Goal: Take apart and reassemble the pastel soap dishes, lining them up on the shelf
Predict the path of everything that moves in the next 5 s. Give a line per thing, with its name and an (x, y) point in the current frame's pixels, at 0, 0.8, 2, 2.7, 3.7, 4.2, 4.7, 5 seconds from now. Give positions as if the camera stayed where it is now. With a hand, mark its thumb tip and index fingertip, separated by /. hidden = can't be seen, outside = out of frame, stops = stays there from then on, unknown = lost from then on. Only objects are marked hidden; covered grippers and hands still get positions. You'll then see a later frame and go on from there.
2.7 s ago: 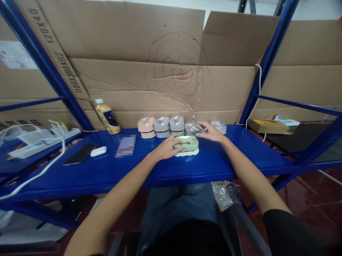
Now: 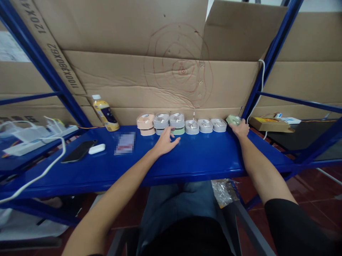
green soap dish: (234, 121) (218, 118) stops
grey soap dish: (192, 127) (192, 127) (184, 143) (184, 133) (187, 142) (187, 142) (196, 135) (191, 126)
clear soap dish lid: hidden hidden (185, 140) (206, 123) (188, 138) (187, 139) (196, 131) hidden
left hand: (179, 138)/(177, 130) (179, 139)/(176, 130) (185, 157)/(186, 132) (181, 137)/(182, 136) (186, 152)/(180, 128) (186, 151)/(182, 130) (179, 139)/(178, 135) (178, 138)/(177, 135)
right hand: (229, 124)/(242, 120) (216, 116)/(229, 110) (186, 154)/(180, 133) (203, 124)/(203, 119) (190, 150)/(184, 134) (188, 151)/(184, 134) (200, 143)/(199, 128) (195, 132)/(196, 124)

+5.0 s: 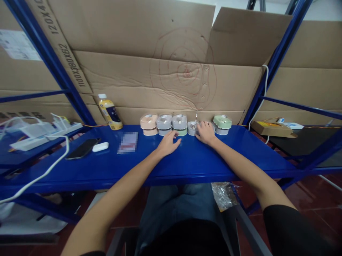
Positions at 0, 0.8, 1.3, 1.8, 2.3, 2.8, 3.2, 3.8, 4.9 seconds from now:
grey soap dish: (180, 122) (183, 119) (187, 141) (187, 143) (187, 140) (180, 127) (187, 142) (187, 142) (206, 122)
clear soap dish lid: hidden hidden (188, 137) (188, 140) (197, 126) (204, 120) (196, 133) (187, 139) hidden
left hand: (180, 139)/(179, 137) (174, 133)/(172, 129) (184, 151)/(182, 130) (188, 156)/(185, 132) (185, 146)/(187, 142) (175, 132)/(176, 131) (187, 150)/(183, 131) (188, 152)/(181, 131) (185, 140)/(186, 131)
right hand: (197, 134)/(198, 127) (179, 122)/(187, 114) (197, 149)/(187, 134) (187, 152)/(184, 134) (198, 129)/(199, 123) (203, 122)/(202, 118) (193, 143)/(190, 130) (187, 151)/(183, 135) (203, 125)/(213, 118)

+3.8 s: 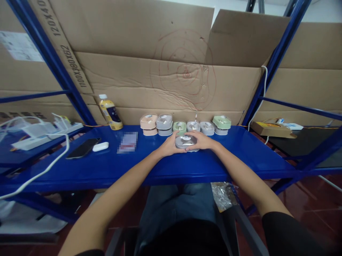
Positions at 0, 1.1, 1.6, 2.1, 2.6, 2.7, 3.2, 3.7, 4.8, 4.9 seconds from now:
grey soap dish: (186, 142) (206, 122) (206, 121) (206, 121) (209, 122) stops
green soap dish: (180, 127) (180, 127) (181, 130) (184, 137) (184, 140) (184, 140) (188, 141) (165, 137) (189, 140) (189, 141)
clear soap dish lid: hidden hidden hidden hidden (184, 138) (185, 138) (198, 126) (208, 133) (211, 141) (211, 141)
left hand: (187, 152)/(181, 131) (185, 140)/(185, 131) (187, 146)/(185, 137) (184, 145)/(182, 134) (184, 151)/(181, 130) (184, 151)/(181, 130) (186, 146)/(186, 143) (163, 142)/(163, 138) (186, 147)/(185, 138) (186, 148)/(185, 138)
right hand: (186, 151)/(183, 135) (203, 125)/(213, 118) (201, 121)/(213, 116) (202, 125)/(208, 118) (184, 152)/(181, 133) (183, 152)/(182, 133) (196, 130)/(198, 123) (204, 138)/(206, 132) (211, 150)/(210, 136) (211, 150)/(210, 136)

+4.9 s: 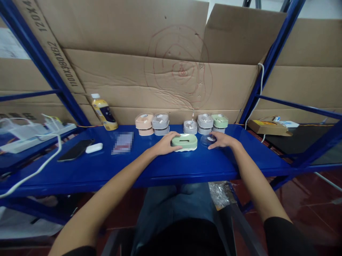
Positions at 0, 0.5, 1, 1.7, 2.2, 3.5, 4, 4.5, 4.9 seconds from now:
green soap dish: (185, 142) (184, 143) (183, 142) (183, 143) (180, 141) (176, 127) stops
grey soap dish: (160, 122) (160, 122) (160, 122) (160, 122) (160, 122) (161, 119) (164, 117) (183, 147) (182, 145)
clear soap dish lid: (208, 140) (189, 135) (183, 137) (183, 140) (180, 137) hidden hidden hidden hidden
clear soap dish lid: hidden hidden hidden hidden hidden hidden hidden (184, 143) (185, 134)
left hand: (182, 148)/(181, 137) (181, 152)/(179, 130) (181, 152)/(178, 129) (184, 155)/(179, 130) (180, 151)/(176, 134) (170, 122)/(165, 114) (169, 125)/(166, 113) (184, 161)/(188, 139) (180, 156)/(176, 132)
right hand: (208, 149)/(207, 135) (189, 146)/(186, 131) (182, 148)/(179, 133) (183, 151)/(177, 134) (185, 150)/(183, 131) (188, 140)/(189, 127) (188, 136)/(188, 126) (184, 157)/(178, 134) (183, 145)/(183, 128)

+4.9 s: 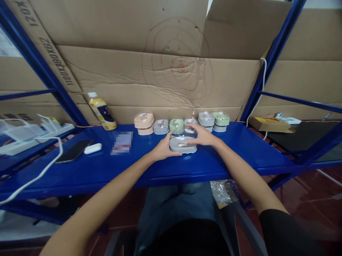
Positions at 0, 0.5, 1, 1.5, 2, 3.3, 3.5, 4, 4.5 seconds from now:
grey soap dish: (183, 144) (183, 140) (159, 137) (158, 138) (183, 140) (181, 142) (181, 142) (181, 143) (183, 143)
clear soap dish lid: (186, 132) (198, 124) (208, 132) (209, 138) (208, 138) (181, 139) stops
left hand: (182, 155)/(176, 131) (181, 148)/(183, 142) (159, 143)/(157, 139) (159, 145)/(155, 141) (182, 149)/(182, 143) (182, 153)/(176, 133) stops
right hand: (185, 144)/(184, 126) (193, 130)/(197, 121) (205, 139)/(206, 133) (209, 147)/(206, 134) (208, 146)/(206, 133) (179, 151)/(174, 134) (178, 151)/(174, 134) (179, 151)/(176, 134) (186, 127)/(180, 132)

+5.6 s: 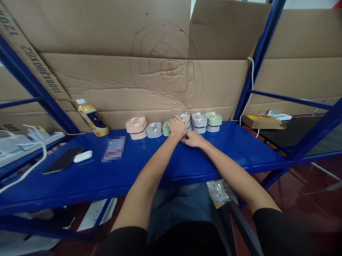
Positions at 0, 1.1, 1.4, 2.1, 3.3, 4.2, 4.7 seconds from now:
grey soap dish: (154, 129) (172, 148) (175, 145) (165, 134) (177, 146) (176, 146) (162, 117)
clear soap dish lid: hidden (173, 145) (176, 142) (192, 132) (194, 129) (177, 143) (162, 114)
left hand: (188, 119)/(176, 116) (171, 157)/(169, 147) (177, 157)/(176, 135) (162, 140)/(164, 138) (177, 153)/(177, 144) (179, 158)/(176, 137) (167, 120)/(154, 115)
right hand: (180, 141)/(184, 143) (177, 156)/(171, 134) (176, 156)/(172, 138) (189, 138)/(190, 131) (191, 138)/(193, 127) (178, 155)/(171, 138) (194, 116)/(189, 121)

